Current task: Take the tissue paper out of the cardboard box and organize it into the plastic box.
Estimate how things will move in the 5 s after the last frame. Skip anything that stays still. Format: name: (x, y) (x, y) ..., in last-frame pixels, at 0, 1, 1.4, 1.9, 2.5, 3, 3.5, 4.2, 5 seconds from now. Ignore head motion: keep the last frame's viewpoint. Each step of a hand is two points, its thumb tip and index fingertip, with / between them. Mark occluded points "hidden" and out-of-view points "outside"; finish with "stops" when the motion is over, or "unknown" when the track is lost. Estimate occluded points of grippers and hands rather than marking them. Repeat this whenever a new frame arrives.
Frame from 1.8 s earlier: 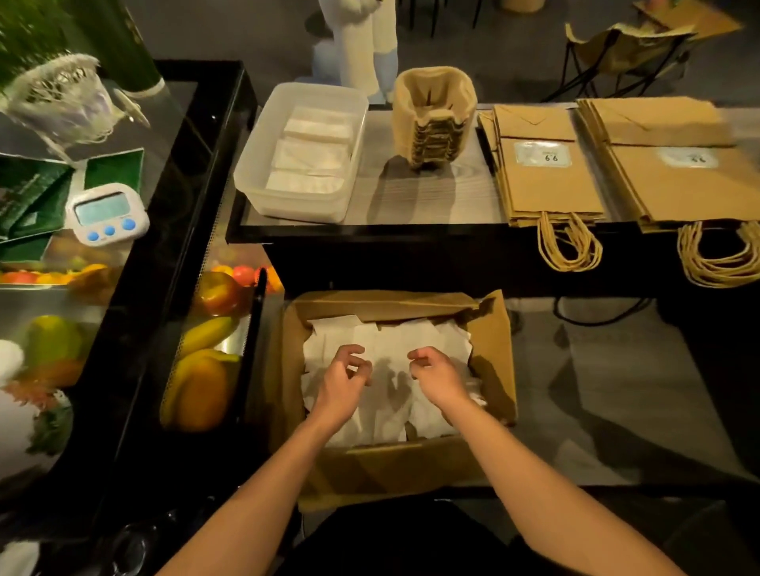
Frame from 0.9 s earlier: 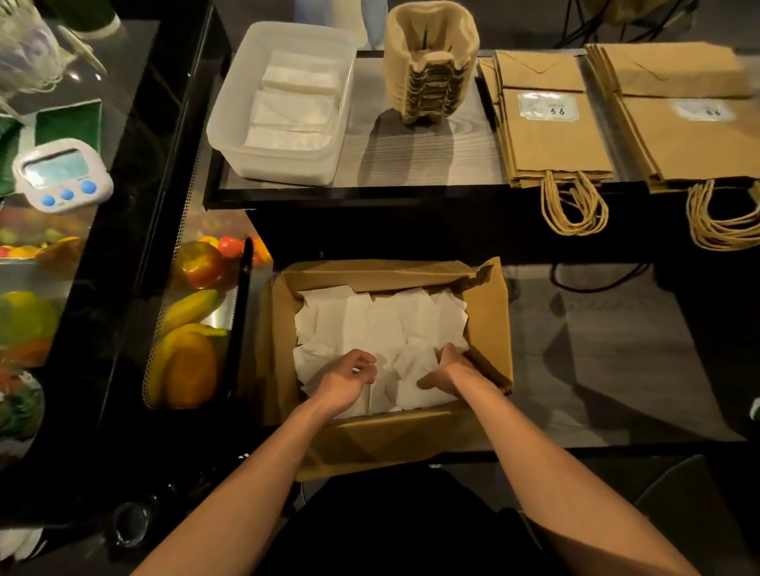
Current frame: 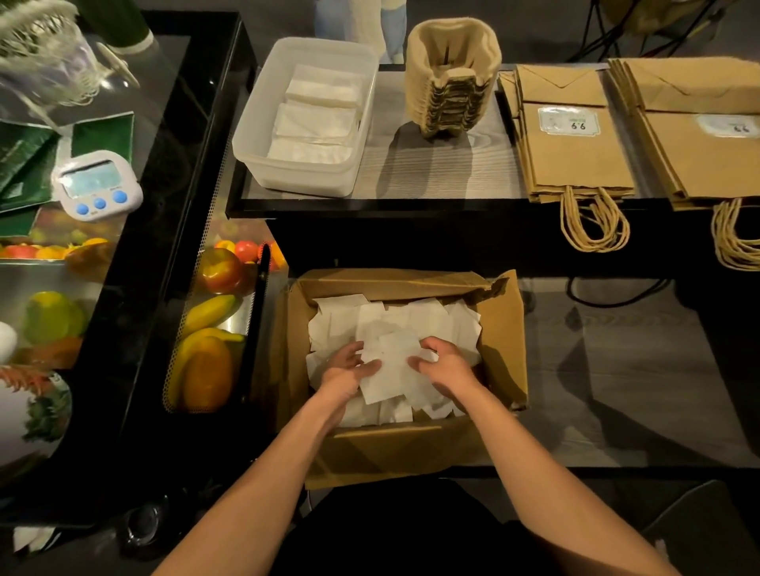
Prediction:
stack of white folded tissues: (391, 365) (388, 359) (395, 353) (388, 361) (388, 359) (388, 352) (388, 352) (386, 343) (388, 346)
left hand: (382, 363)/(367, 344) (368, 345)/(366, 342) (390, 344)/(384, 345) (383, 354)/(366, 348) (361, 346)/(355, 342) (371, 335)/(366, 338) (364, 335)/(368, 336) (365, 341)/(366, 337) (355, 317)/(383, 329)
right hand: (410, 354)/(417, 338) (405, 356)/(406, 336) (398, 343)/(401, 312) (415, 359)/(402, 332) (419, 337)/(421, 336) (396, 341)/(394, 337) (403, 328)/(407, 319) (405, 333)/(411, 325) (389, 337)/(391, 310)

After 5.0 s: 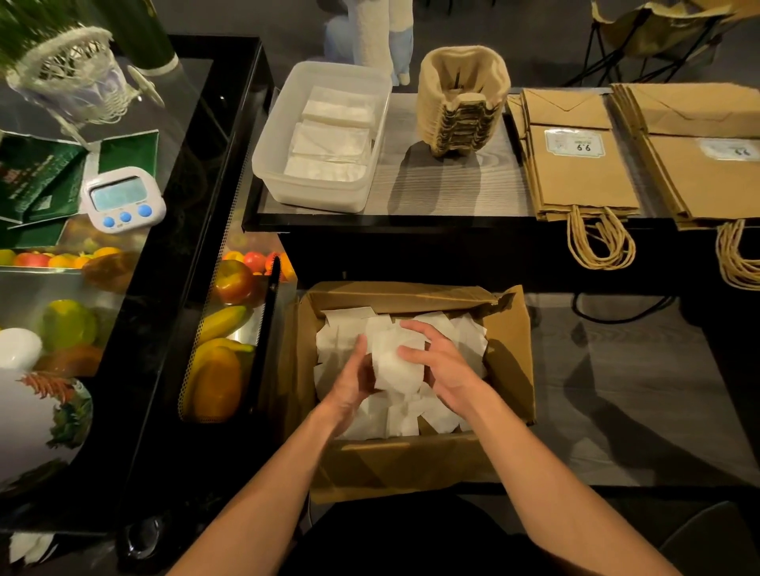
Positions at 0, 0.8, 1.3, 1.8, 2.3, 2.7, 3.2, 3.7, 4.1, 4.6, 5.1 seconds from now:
stack of white folded tissues: (397, 359) (382, 382) (384, 384) (399, 367) (390, 363) (387, 363) (385, 373) (394, 360) stops
left hand: (365, 330)/(391, 342) (384, 356)/(397, 357) (388, 358)/(400, 356) (385, 331)/(408, 339) (382, 351)/(392, 352) (380, 352)/(389, 354) (358, 341)/(396, 350) (377, 345)/(393, 348) (394, 354)/(395, 353) (377, 341)/(391, 344) (394, 349)/(389, 351)
right hand: (398, 350)/(400, 323) (430, 345)/(435, 322) (425, 354)/(435, 330) (404, 364)/(412, 343) (412, 363)/(425, 345) (416, 352)/(414, 339) (381, 367)/(376, 337) (411, 329)/(417, 328) (410, 338)/(422, 336) (404, 337)/(420, 330) (418, 327)/(417, 322)

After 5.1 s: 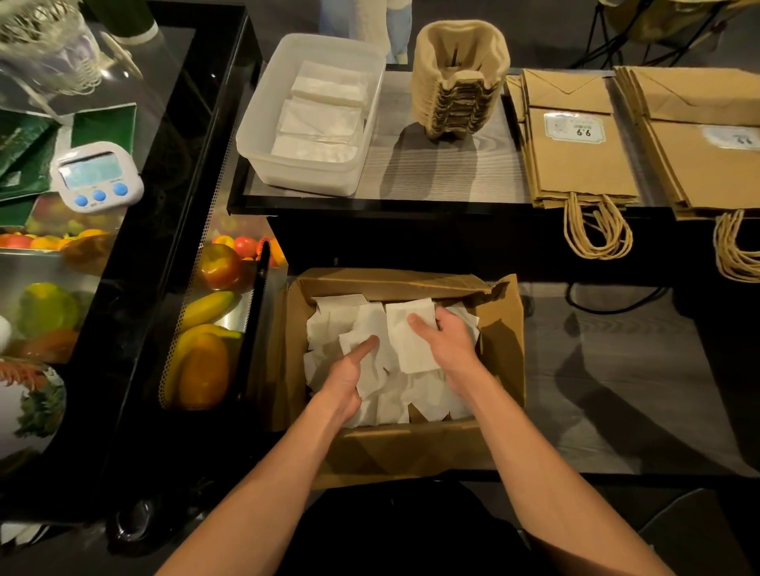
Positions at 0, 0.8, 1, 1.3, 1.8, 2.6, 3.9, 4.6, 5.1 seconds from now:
stack of white folded tissues: (382, 347) (382, 360) (378, 362) (384, 376) (397, 369) (415, 357) (423, 335) (430, 322) (426, 330)
left hand: (385, 337)/(380, 339) (373, 329)/(399, 332) (384, 339)/(400, 340) (400, 359)/(410, 360) (404, 354)/(420, 351) (418, 336)/(433, 339) (399, 307)/(426, 316) (416, 307)/(416, 314) (431, 318)/(433, 319)
right hand: (410, 315)/(409, 310) (381, 338)/(388, 317) (382, 346)/(389, 313) (392, 354)/(389, 308) (442, 334)/(440, 314) (462, 347)/(442, 331) (438, 320)/(438, 321) (467, 305)/(451, 301) (443, 310)/(441, 315)

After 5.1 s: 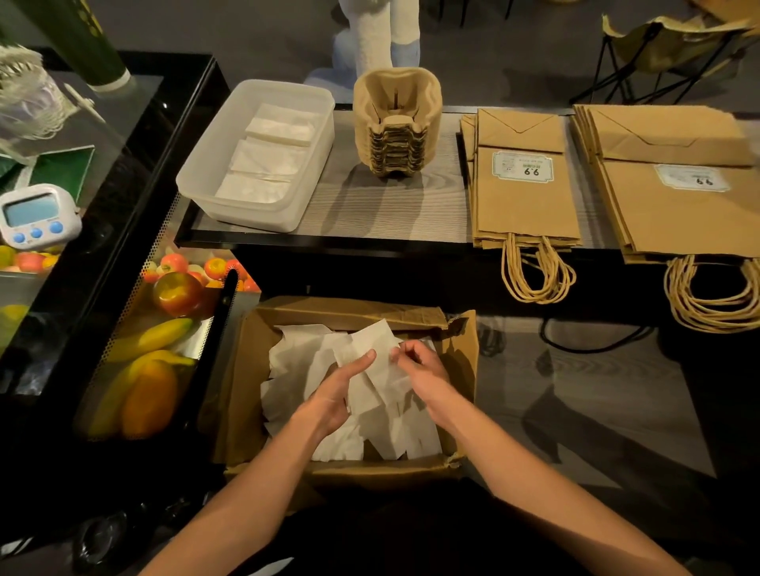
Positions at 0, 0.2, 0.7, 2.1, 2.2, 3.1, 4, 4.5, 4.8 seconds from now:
stack of white folded tissues: (374, 366) (373, 367) (367, 361) (361, 373) (360, 372) (361, 367) stops
left hand: (376, 354)/(384, 355) (373, 358)/(379, 357) (362, 348)/(367, 349) (358, 344)/(384, 357) (362, 345)/(382, 352) (350, 342)/(374, 350) (372, 353)/(384, 351) (377, 362)/(390, 355) (372, 347)/(388, 348)
right hand: (392, 346)/(391, 350) (377, 364)/(397, 335) (394, 348)/(392, 346) (356, 371)/(354, 357) (361, 362)/(358, 351) (377, 366)/(383, 353) (399, 348)/(398, 343) (399, 349)/(397, 339) (377, 368)/(370, 361)

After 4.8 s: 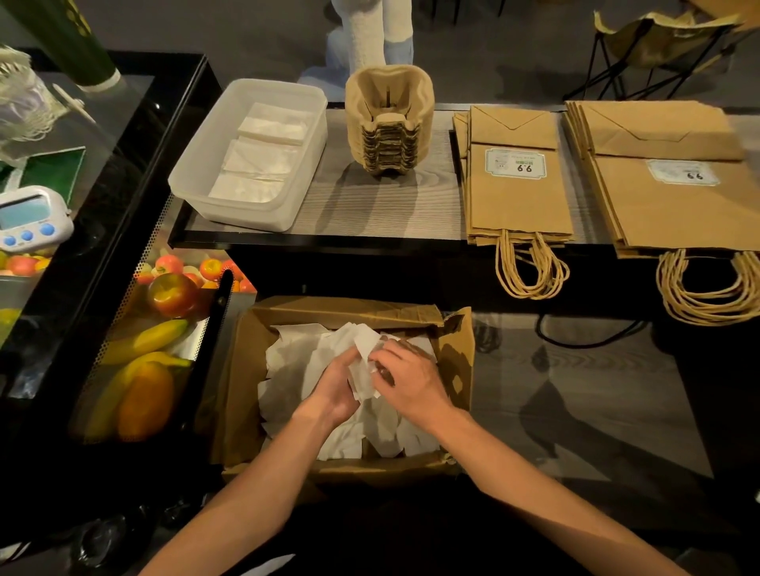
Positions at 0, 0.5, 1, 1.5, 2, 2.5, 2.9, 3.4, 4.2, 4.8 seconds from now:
left hand: (369, 345)/(385, 346) (361, 338)/(387, 346) (374, 361)/(384, 353) (361, 334)/(369, 339) (387, 356)/(379, 337) (387, 351)/(375, 341) (383, 348)/(363, 336) (372, 342)/(348, 338) (368, 339)/(343, 346) (363, 331)/(356, 344)
right hand: (373, 366)/(367, 359) (382, 367)/(377, 362) (399, 339)/(397, 344) (395, 336)/(383, 327) (384, 354)/(378, 340) (389, 338)/(392, 339) (412, 324)/(408, 328) (404, 329)/(408, 335) (386, 366)/(390, 352) (387, 363)/(402, 337)

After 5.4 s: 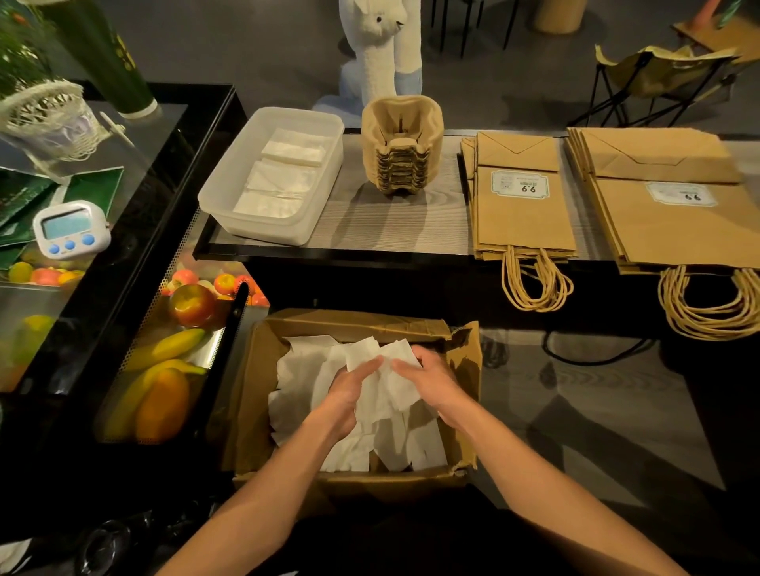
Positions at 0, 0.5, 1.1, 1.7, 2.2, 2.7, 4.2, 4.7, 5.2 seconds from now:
stack of white folded tissues: (381, 378) (382, 384) (371, 377) (366, 368) (370, 376) (363, 374) (368, 387) (380, 385) (378, 379)
left hand: (386, 357)/(385, 361) (379, 364)/(386, 367) (381, 370)/(388, 363) (384, 376)/(379, 353) (378, 365)/(385, 361) (367, 359)/(384, 357) (372, 370)/(383, 374) (380, 354)/(386, 364) (378, 359)/(389, 364)
right hand: (393, 357)/(396, 346) (391, 350)/(392, 340) (401, 384)/(395, 388) (401, 364)/(402, 364) (381, 376)/(391, 352) (385, 369)/(382, 362) (405, 355)/(405, 362) (400, 358)/(404, 355) (391, 372)/(395, 367)

